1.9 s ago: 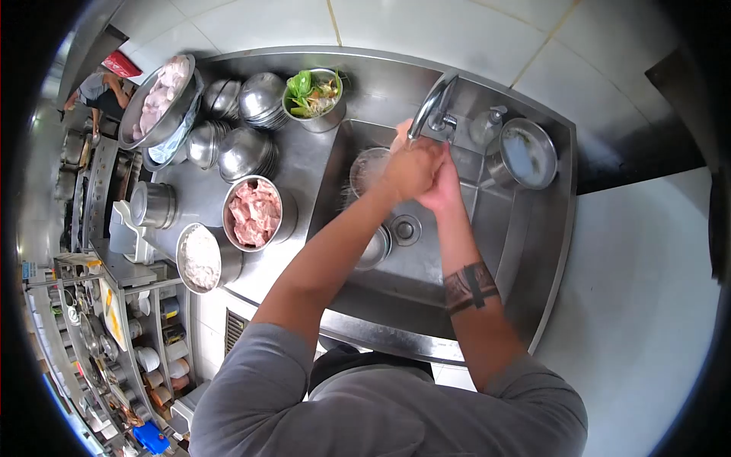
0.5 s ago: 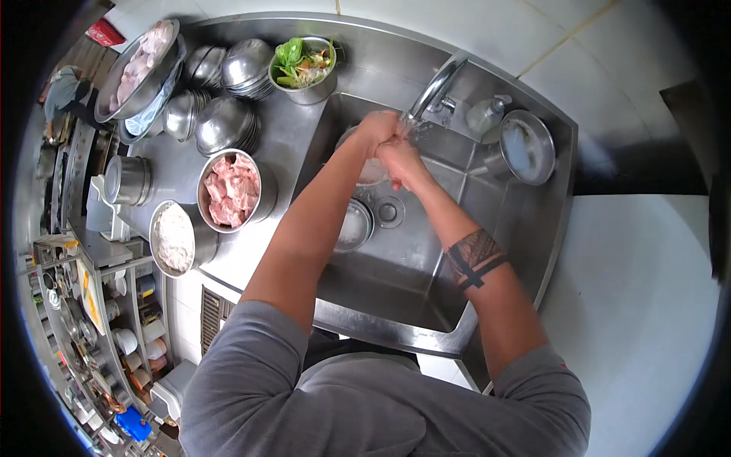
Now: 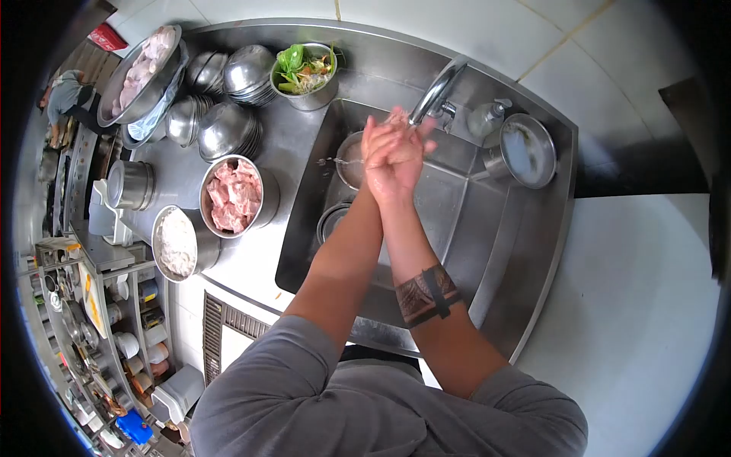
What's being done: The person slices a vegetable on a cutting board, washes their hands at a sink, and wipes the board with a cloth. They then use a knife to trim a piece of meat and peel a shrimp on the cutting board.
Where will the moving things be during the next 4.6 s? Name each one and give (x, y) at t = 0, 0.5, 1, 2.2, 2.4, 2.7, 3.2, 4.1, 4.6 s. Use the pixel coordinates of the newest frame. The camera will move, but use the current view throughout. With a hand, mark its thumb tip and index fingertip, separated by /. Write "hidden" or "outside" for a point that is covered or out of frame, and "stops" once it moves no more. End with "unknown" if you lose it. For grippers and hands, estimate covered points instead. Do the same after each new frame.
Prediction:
pink cloth: (387, 139) (403, 172) (451, 166) (290, 312) (197, 350) (150, 378) (158, 409) (115, 391) (115, 404)
chrome faucet handle: (447, 111) (447, 111) (448, 109) (428, 105) (428, 105) (428, 105) hidden hidden hidden
left hand: (376, 112)/(397, 106) (425, 138)/(420, 134) (384, 211)/(372, 204) (271, 325)/(273, 304) (203, 362)/(201, 347) (157, 399)/(162, 393) (144, 409)/(146, 411) (119, 406)/(119, 404) (122, 415)/(120, 409)
right hand: (407, 124)/(388, 113) (389, 162)/(390, 167) (434, 128)/(447, 110) (283, 313)/(292, 295) (172, 343)/(173, 322) (133, 357)/(134, 345) (150, 395)/(148, 394) (104, 368)/(104, 367) (103, 394)/(105, 394)

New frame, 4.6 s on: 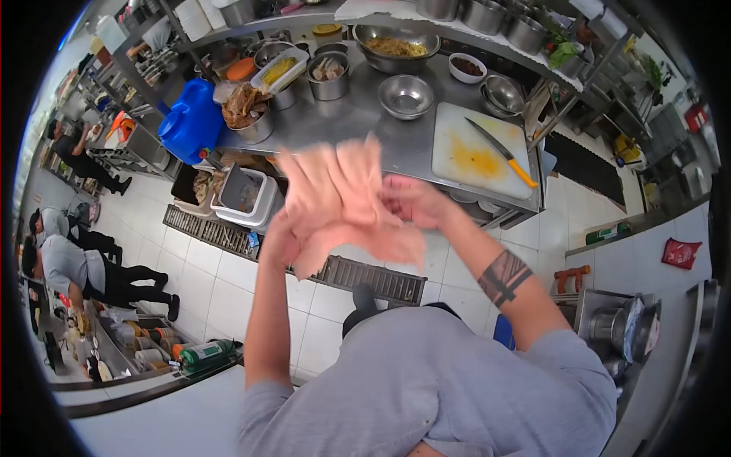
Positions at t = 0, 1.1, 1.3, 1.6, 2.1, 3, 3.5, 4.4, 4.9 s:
pink cloth: (343, 206) (350, 211) (367, 204) (363, 128) (418, 136) (351, 159) (272, 249) (287, 299) (281, 256)
chef's knife with yellow handle: (503, 152) (503, 152) (503, 152) (503, 152) (497, 150) (467, 183) (319, 182) (313, 195) (321, 204)
left hand: (292, 201)/(302, 189) (349, 198)/(348, 189) (361, 188)/(366, 179) (367, 131)/(365, 119) (418, 153)/(428, 146) (334, 146)/(338, 146) (262, 241)/(268, 239) (281, 303)/(285, 299) (274, 258)/(274, 252)
right hand: (386, 187)/(377, 184) (348, 188)/(341, 197) (389, 179)/(383, 187) (495, 169)/(492, 172) (507, 158)/(504, 144) (466, 185)/(474, 174) (313, 178)/(312, 170) (310, 196)/(296, 188) (334, 202)/(333, 201)

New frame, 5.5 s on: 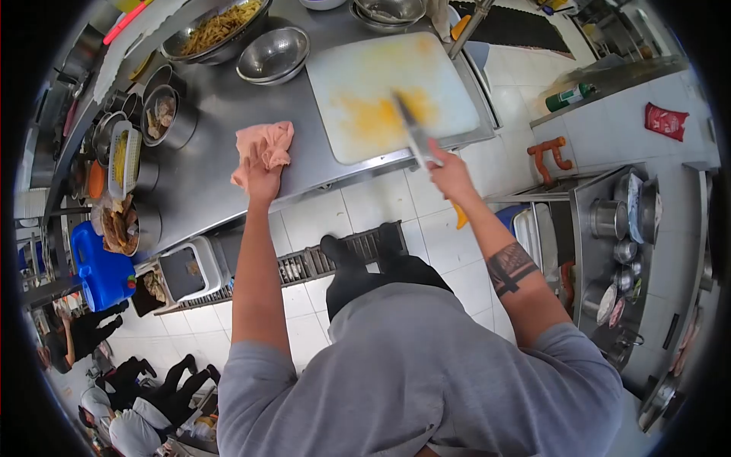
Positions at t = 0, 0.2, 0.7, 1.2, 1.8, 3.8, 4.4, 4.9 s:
pink cloth: (264, 149) (252, 166) (247, 175) (240, 252) (306, 391) (189, 206) (191, 166) (331, 47)
chef's knife with yellow handle: (425, 152) (461, 141) (396, 155) (274, 213) (193, 275) (478, 192) (473, 157) (487, 171)
left hand: (278, 158)/(274, 146) (264, 175)/(262, 160) (258, 187)/(255, 170) (238, 270)/(239, 263) (295, 393)/(296, 387) (196, 200)/(191, 198) (206, 157)/(197, 150) (323, 39)/(328, 35)
right hand: (432, 162)/(431, 138) (464, 150)/(464, 127) (412, 159)/(413, 138) (285, 214)/(284, 186) (205, 273)/(198, 270) (498, 213)/(489, 209) (492, 189)/(483, 185) (491, 205)/(484, 199)

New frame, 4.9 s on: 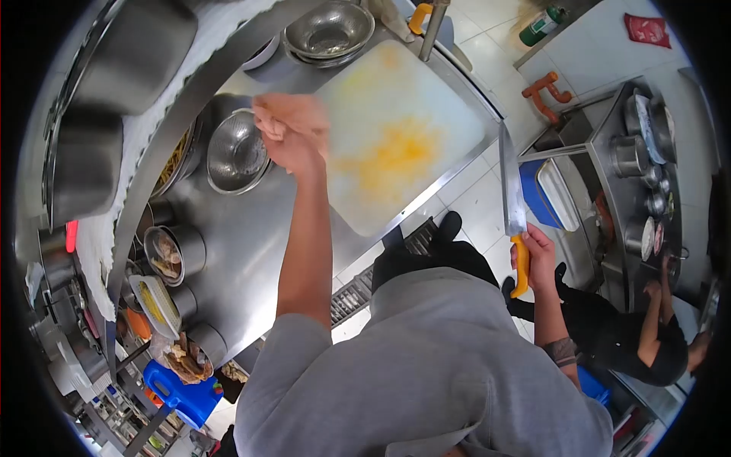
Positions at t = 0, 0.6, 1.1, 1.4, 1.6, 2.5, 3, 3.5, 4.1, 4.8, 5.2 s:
pink cloth: (294, 122) (388, 211) (337, 101) (441, 105) (501, 145) (377, 170) (380, 72) (384, 67) (381, 78) stops
chef's knife with yellow handle: (515, 208) (561, 191) (600, 190) (592, 192) (573, 157) (571, 189) (548, 151) (500, 124) (378, 127) (338, 160) (338, 160)
steel bowl of shrimp: (132, 293) (132, 293) (132, 293) (132, 293) (132, 293) (132, 293) (132, 293) (132, 293) (132, 293) (147, 290) (146, 295)
left hand: (280, 118)/(282, 110) (390, 208)/(393, 209) (365, 70)/(357, 84) (467, 110)/(460, 103) (509, 133)/(502, 126) (380, 154)/(364, 139) (420, 83)/(403, 61) (380, 96)/(374, 74) (299, 311)/(298, 315) (135, 300)/(140, 302) (121, 306)/(123, 302)
right hand: (524, 230)/(516, 222) (565, 209)/(556, 201) (601, 204)/(594, 199) (592, 206)/(585, 204) (573, 174)/(563, 169) (577, 200)/(568, 196) (557, 170)/(549, 164) (512, 150)/(505, 134) (418, 116)/(409, 111) (311, 267)/(307, 263) (303, 285)/(301, 280)

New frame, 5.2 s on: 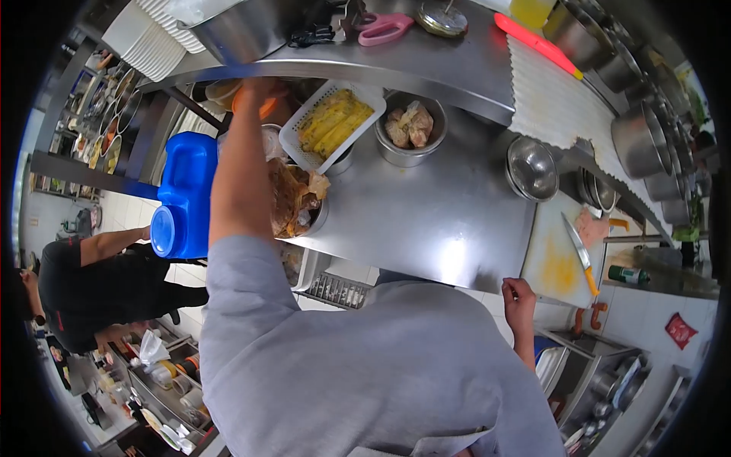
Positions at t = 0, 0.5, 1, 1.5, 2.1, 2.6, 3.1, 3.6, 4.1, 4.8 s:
chef's knife with yellow handle: (580, 252) (580, 252) (587, 257) (591, 275) (577, 321) (578, 304) (576, 319) (568, 335) (573, 347) (576, 333)
steel bowl of shrimp: (295, 97) (337, 140) (499, 243) (508, 242) stops
raw shrimp: hidden hidden hidden (511, 244) (544, 293) (557, 276) (555, 277) (547, 282) (556, 279) (558, 277)
left hand: (273, 66)/(277, 68) (287, 143)/(292, 148) (483, 259)/(479, 256) (511, 263)/(511, 250) (561, 287)/(557, 279) (556, 281)/(560, 268) (552, 281)/(557, 271) (550, 280)/(554, 268) (557, 283)/(558, 271) (559, 280)/(555, 276)
right hand: (506, 283)/(507, 279) (508, 279)/(508, 275) (579, 276)/(591, 265) (588, 291)/(592, 275) (571, 330)/(575, 315) (571, 310)/(573, 295) (568, 325)/(571, 309) (556, 346)/(559, 330) (562, 357)/(565, 343) (565, 341)/(569, 326)

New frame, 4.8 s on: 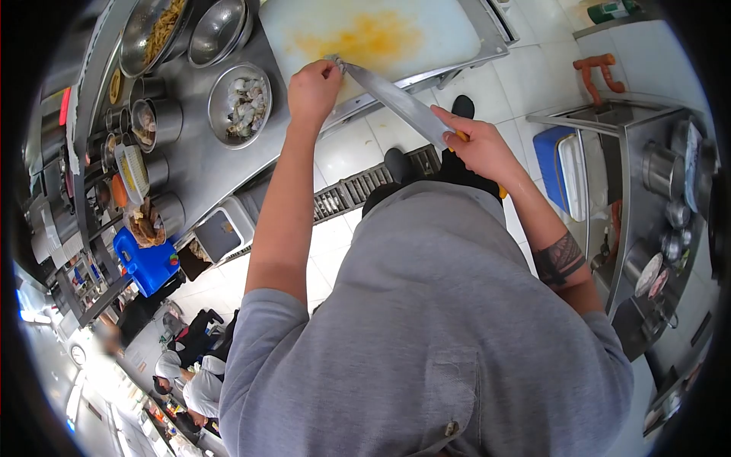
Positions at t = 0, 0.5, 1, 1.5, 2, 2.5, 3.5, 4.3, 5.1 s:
chef's knife with yellow handle: (417, 114) (421, 112) (417, 118) (412, 115) (423, 109) (407, 109) (410, 94) (391, 90) (386, 96)
raw shrimp: (336, 64) (336, 60) (336, 62) (333, 63) (338, 61) (330, 79) (336, 66) (334, 86) (323, 92)
left hand: (336, 67)/(335, 65) (340, 67)/(341, 63) (337, 66)/(338, 62) (334, 67)/(332, 59) (343, 67)/(335, 63) (315, 82)/(313, 84) (324, 82)/(320, 81) (315, 92)/(314, 89) (256, 162)/(252, 158)
right hand: (449, 133)/(434, 104) (454, 134)/(440, 105) (449, 135)/(435, 108) (447, 133)/(432, 106) (456, 130)/(444, 104) (439, 124)/(424, 97) (441, 119)/(433, 88) (429, 105)/(413, 79) (422, 108)/(406, 84)

